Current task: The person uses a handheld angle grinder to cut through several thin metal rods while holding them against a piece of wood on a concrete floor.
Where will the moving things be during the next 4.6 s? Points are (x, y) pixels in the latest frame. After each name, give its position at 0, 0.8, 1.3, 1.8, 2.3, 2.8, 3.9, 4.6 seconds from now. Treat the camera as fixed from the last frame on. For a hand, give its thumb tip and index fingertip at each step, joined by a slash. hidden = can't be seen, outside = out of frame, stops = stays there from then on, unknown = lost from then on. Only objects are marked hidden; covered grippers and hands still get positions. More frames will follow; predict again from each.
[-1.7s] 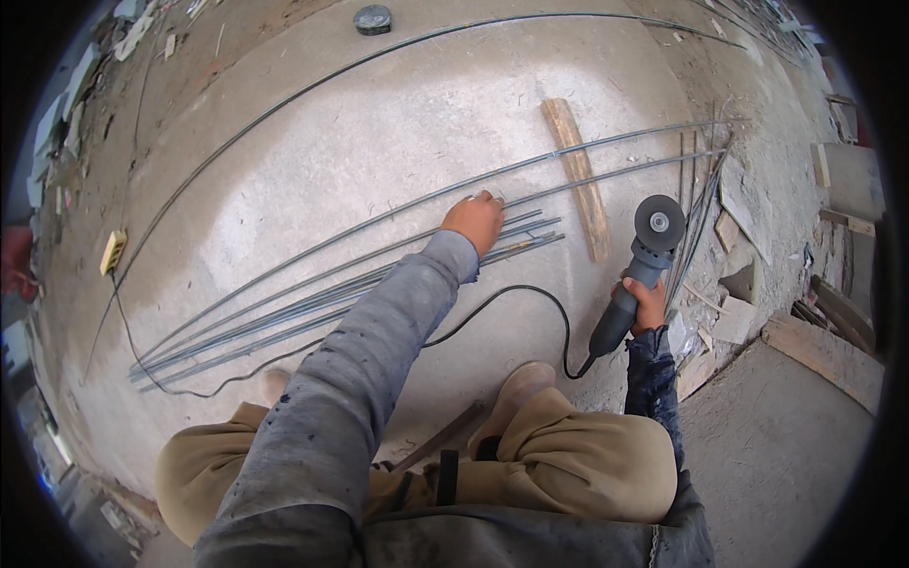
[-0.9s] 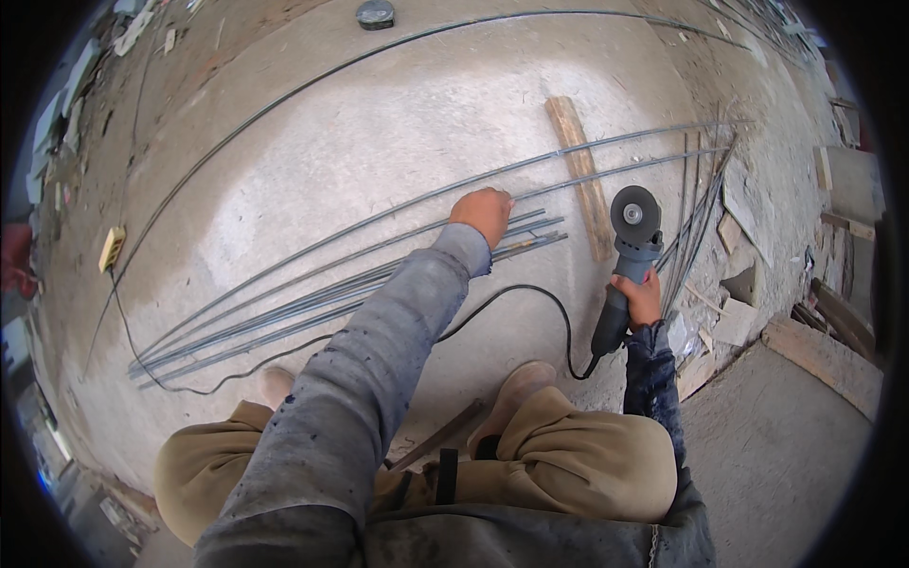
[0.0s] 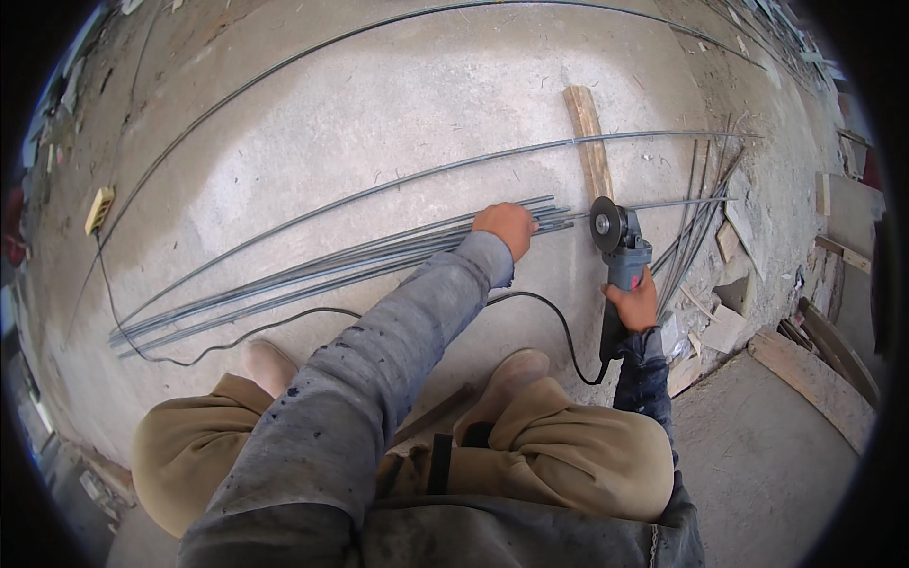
left hand: (534, 226)/(521, 233) (535, 227)/(523, 230) (534, 226)/(523, 229) (537, 224)/(524, 220) (537, 225)/(524, 219) (538, 226)/(524, 219) (539, 226)/(523, 205) (537, 224)/(521, 209)

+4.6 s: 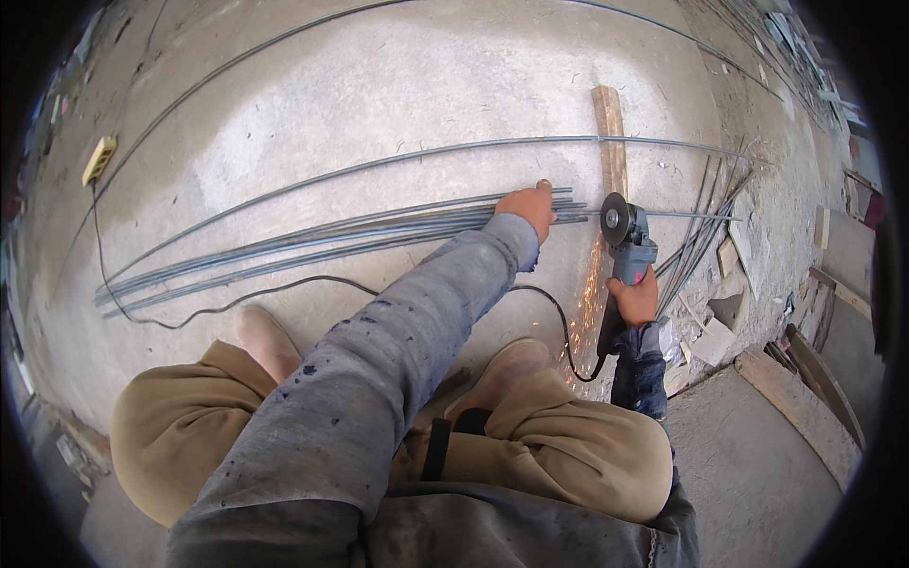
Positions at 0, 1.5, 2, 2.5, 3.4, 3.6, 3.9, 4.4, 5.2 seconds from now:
grey corded angle grinder: (629, 260) (631, 253) (630, 256) (630, 261) (635, 255) (633, 264) (638, 253) (637, 256) (659, 280)
left hand: (552, 215)/(538, 198) (554, 215)/(541, 202) (553, 216)/(540, 203) (554, 216)/(540, 202) (556, 213)/(545, 200) (556, 213)/(545, 199) (557, 214)/(546, 202) (558, 214)/(545, 202) (552, 184)/(549, 160)
right hand: (613, 279)/(630, 261) (616, 273)/(630, 256) (616, 275)/(630, 257) (613, 280)/(628, 263) (618, 277)/(633, 260) (617, 285)/(633, 268) (619, 274)/(633, 256) (618, 276)/(634, 257) (643, 285)/(647, 278)

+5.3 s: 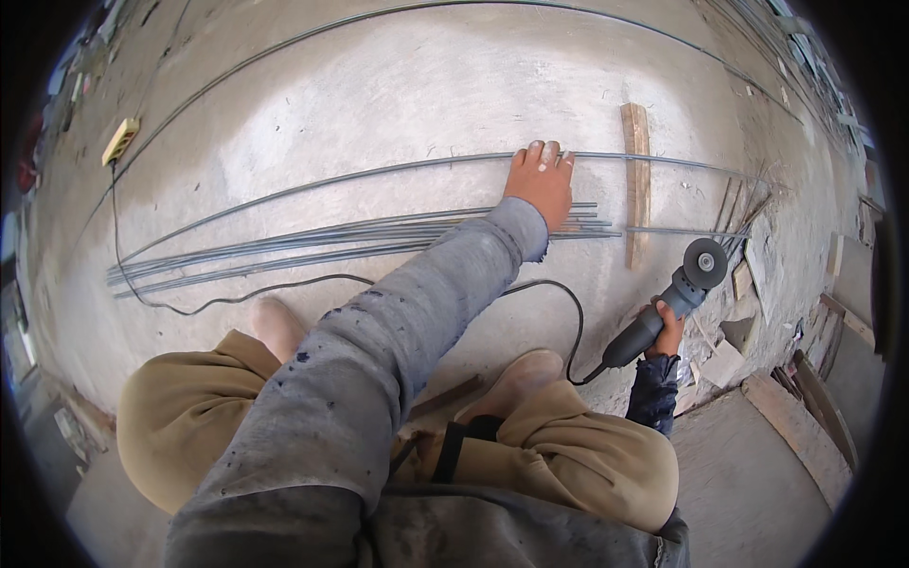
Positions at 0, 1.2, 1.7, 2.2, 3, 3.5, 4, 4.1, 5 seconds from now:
grey corded angle grinder: (675, 300) (657, 255) (657, 253) (655, 261) (657, 250) (660, 251) (659, 256) (659, 247) (657, 255)
long thin metal rod: (422, 163) (419, 208) stops
left hand: (571, 189)/(569, 167) (560, 205)/(549, 210) stops
right hand: (660, 303)/(663, 296) (640, 275)/(654, 259) stops

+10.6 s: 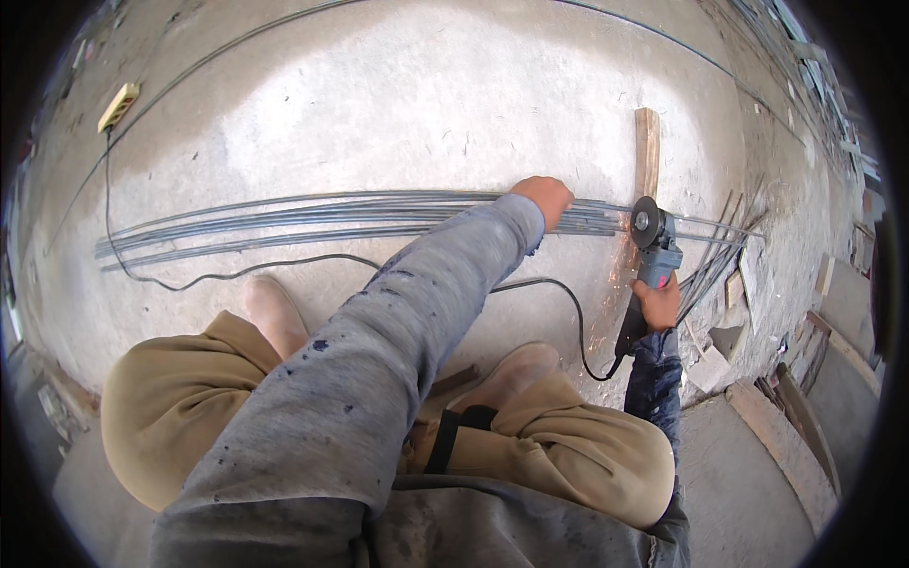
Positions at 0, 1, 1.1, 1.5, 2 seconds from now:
grey corded angle grinder: (656, 263) (654, 280) (655, 283) (648, 300) (662, 265)
long thin metal rod: (418, 192) (387, 202) stops
left hand: (557, 207)/(561, 205) (580, 352)/(618, 302) (578, 353)/(619, 308) (571, 363)/(618, 318) (588, 345)/(632, 271)
right hand: (636, 280)/(650, 264) (656, 281)/(641, 266) (655, 286)/(642, 271) (652, 299)/(639, 281) (662, 262)/(643, 254)

